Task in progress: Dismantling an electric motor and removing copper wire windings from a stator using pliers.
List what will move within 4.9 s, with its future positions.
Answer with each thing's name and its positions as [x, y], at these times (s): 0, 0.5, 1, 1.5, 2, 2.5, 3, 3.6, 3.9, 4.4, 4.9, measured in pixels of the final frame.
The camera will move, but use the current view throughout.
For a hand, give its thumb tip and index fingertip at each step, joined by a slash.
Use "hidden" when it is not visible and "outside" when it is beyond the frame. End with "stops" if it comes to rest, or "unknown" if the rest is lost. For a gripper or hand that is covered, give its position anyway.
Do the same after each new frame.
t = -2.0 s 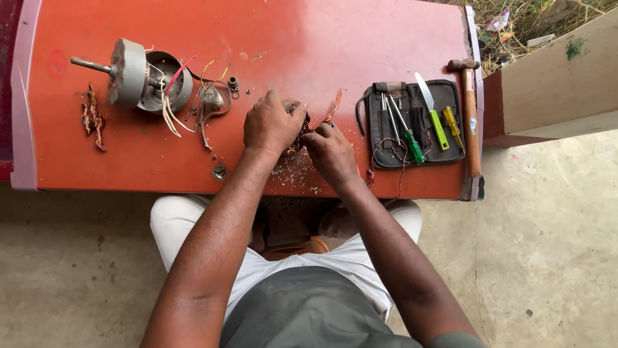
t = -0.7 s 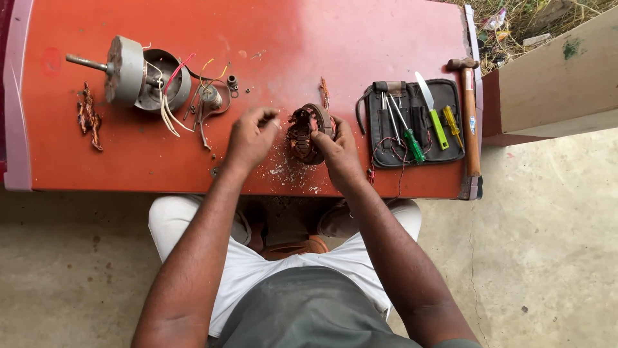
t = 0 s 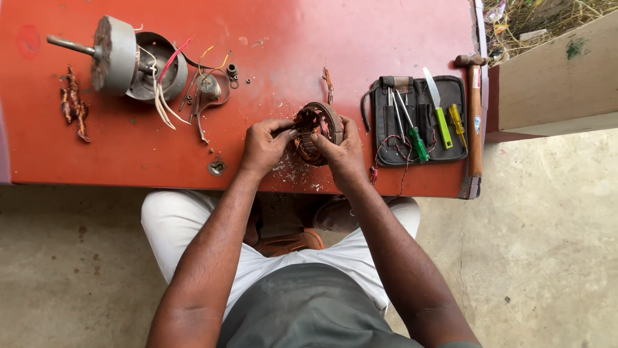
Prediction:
round stator with copper windings: [317, 133] [318, 133] [317, 132] [318, 133] [316, 132] [312, 132] [311, 133] [286, 124] [284, 124] [300, 126] [305, 128]
red-handled pliers: [361, 158] [361, 158] [361, 158] [361, 158] [361, 158] [361, 158] [361, 158] [361, 158] [344, 140] [323, 193] [310, 162]
left hand: [295, 131]/[295, 123] [293, 138]/[291, 128] [293, 139]/[289, 137] [293, 144]/[294, 139] [291, 135]/[292, 129] [290, 134]/[291, 130] [288, 136]/[291, 133] [290, 118]/[274, 102] [289, 112]/[276, 97] [314, 112]/[302, 107] [315, 125]/[307, 109]
right hand: [315, 136]/[328, 116] [316, 136]/[329, 116] [317, 133]/[331, 115] [316, 134]/[329, 116] [313, 134]/[327, 117] [310, 133]/[324, 114] [306, 136]/[324, 117] [318, 140]/[320, 121] [327, 173]/[355, 139] [326, 213]/[301, 193] [307, 178]/[285, 157]

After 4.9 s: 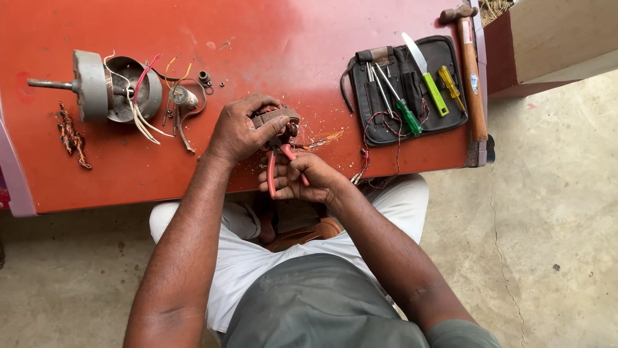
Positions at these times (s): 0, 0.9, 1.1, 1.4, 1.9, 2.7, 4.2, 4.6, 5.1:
round stator with copper windings: [276, 125] [274, 118] [272, 118] [273, 119] [278, 120] [281, 121] [274, 125] [295, 128] [296, 130]
red-handled pliers: [281, 159] [307, 182] [320, 175] [306, 200] [289, 169] [295, 168] [331, 125] [327, 111] [327, 111]
left hand: [285, 121]/[277, 105] [284, 96]/[265, 95] [281, 94]/[262, 93] [285, 96]/[267, 97] [291, 104]/[272, 103] [293, 103]/[277, 100] [260, 104]/[260, 102] [269, 113]/[276, 111] [278, 140]/[279, 134]
right hand: [291, 174]/[268, 156] [321, 214]/[301, 198] [333, 202]/[310, 185] [320, 222]/[299, 195] [301, 187]/[284, 171] [300, 186]/[284, 176] [325, 148]/[349, 117] [291, 126]/[307, 101] [296, 130]/[309, 105]

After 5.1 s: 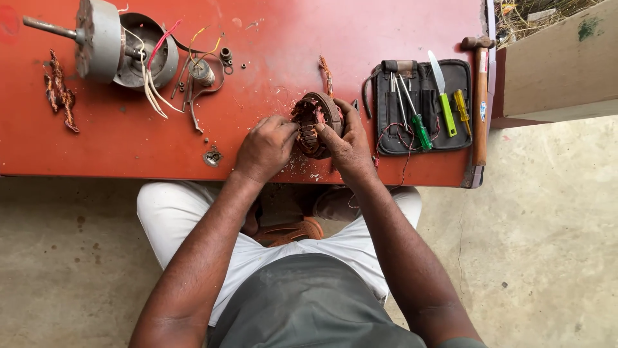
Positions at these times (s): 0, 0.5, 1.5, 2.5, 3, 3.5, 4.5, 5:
right hand: [319, 125]/[332, 101] [316, 130]/[329, 100] [323, 129]/[333, 104] [316, 133]/[330, 107] [308, 140]/[323, 110] [318, 131]/[332, 109] [316, 134]/[333, 112] [314, 138]/[330, 114]

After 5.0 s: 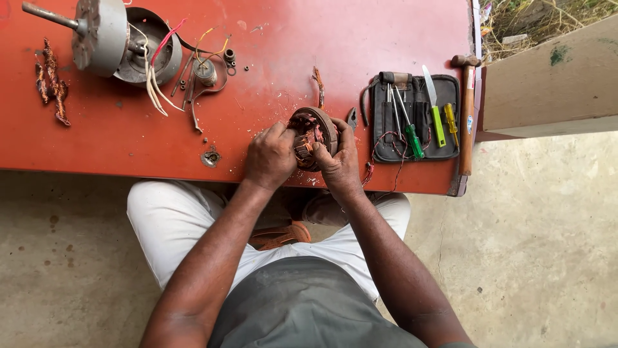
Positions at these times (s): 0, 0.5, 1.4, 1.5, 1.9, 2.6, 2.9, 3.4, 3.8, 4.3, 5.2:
round stator with copper windings: [312, 138] [311, 139] [311, 135] [298, 133] [289, 123] [294, 120] [292, 120] [292, 122] [297, 126] [274, 100] [282, 103]
red-handled pliers: [352, 122] [352, 122] [352, 122] [352, 122] [365, 139] [364, 221] [340, 180] [315, 164] [312, 167] [338, 185] [310, 164]
left hand: [287, 138]/[290, 137] [289, 143]/[296, 136] [304, 152]/[292, 122] [309, 148]/[294, 118] [296, 110]/[285, 97] [305, 105]/[297, 102] [304, 108]/[298, 104] [306, 112]/[299, 98] [313, 109]/[299, 100] [286, 80]/[265, 84] [294, 85]/[270, 89]
right hand: [311, 143]/[327, 120] [313, 142]/[329, 119] [316, 139]/[324, 117] [308, 139]/[311, 116] [323, 164]/[356, 139] [349, 239]/[298, 207] [316, 192]/[279, 169] [297, 186]/[276, 158] [285, 170]/[270, 171] [309, 188]/[301, 194] [282, 167]/[265, 154]

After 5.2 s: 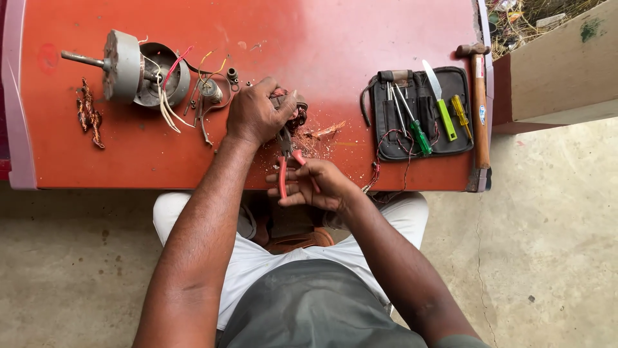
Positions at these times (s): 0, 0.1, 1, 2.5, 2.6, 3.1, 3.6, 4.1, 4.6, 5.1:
round stator with copper windings: [287, 112] [287, 113] [282, 112] [296, 118] [297, 116] [273, 99] [279, 114] [282, 115] [274, 114] [274, 112]
red-handled pliers: [289, 159] [288, 153] [329, 167] [300, 153] [298, 148] [329, 171] [300, 198] [288, 151] [315, 189] [349, 138]
left hand: [295, 94]/[275, 101] [297, 96]/[276, 101] [285, 85]/[270, 97] [301, 102]/[287, 102] [304, 101]/[284, 105] [277, 77]/[261, 86] [283, 86]/[269, 94] [288, 93]/[272, 99] [273, 83]/[260, 96] [270, 84]/[260, 97]
right hand: [293, 171]/[279, 161] [295, 166]/[280, 156] [333, 179]/[314, 173] [300, 148]/[289, 145] [297, 149]/[286, 158] [326, 161]/[311, 177] [317, 221]/[282, 203] [294, 164]/[273, 156] [318, 200]/[307, 197] [340, 150]/[341, 146]

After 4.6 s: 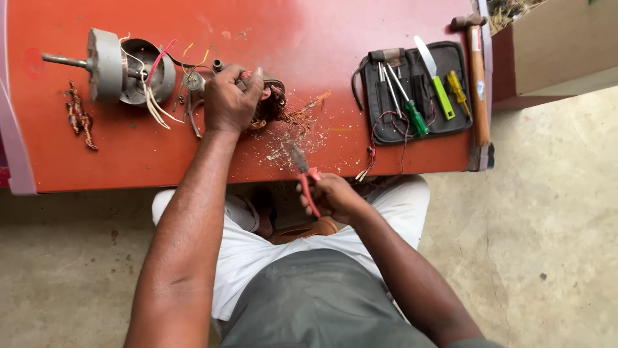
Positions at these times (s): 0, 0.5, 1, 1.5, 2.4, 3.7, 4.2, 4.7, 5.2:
round stator with copper windings: [264, 102] [263, 100] [266, 107] [278, 110] [280, 111] [274, 117] [274, 115] [272, 112] [262, 103]
red-handled pliers: [304, 176] [340, 123] [331, 108] stops
loose tuft of copper wire: hidden hidden hidden hidden hidden [306, 124] [323, 125] [340, 131] [385, 143]
left hand: [260, 71]/[248, 85] [256, 71]/[248, 87] [256, 75]/[251, 90] [278, 84]/[264, 96] [283, 85]/[268, 97] [270, 84]/[259, 99] [273, 81]/[261, 95] [269, 78]/[259, 92] [251, 64]/[251, 91]
right hand: [314, 188]/[303, 186] [335, 136]/[337, 133] [285, 135]/[278, 125] [294, 128]/[292, 125] [298, 131]/[297, 127] [318, 145]/[312, 147] [337, 137]/[337, 136] [346, 149]/[345, 143] [388, 162]/[390, 155]

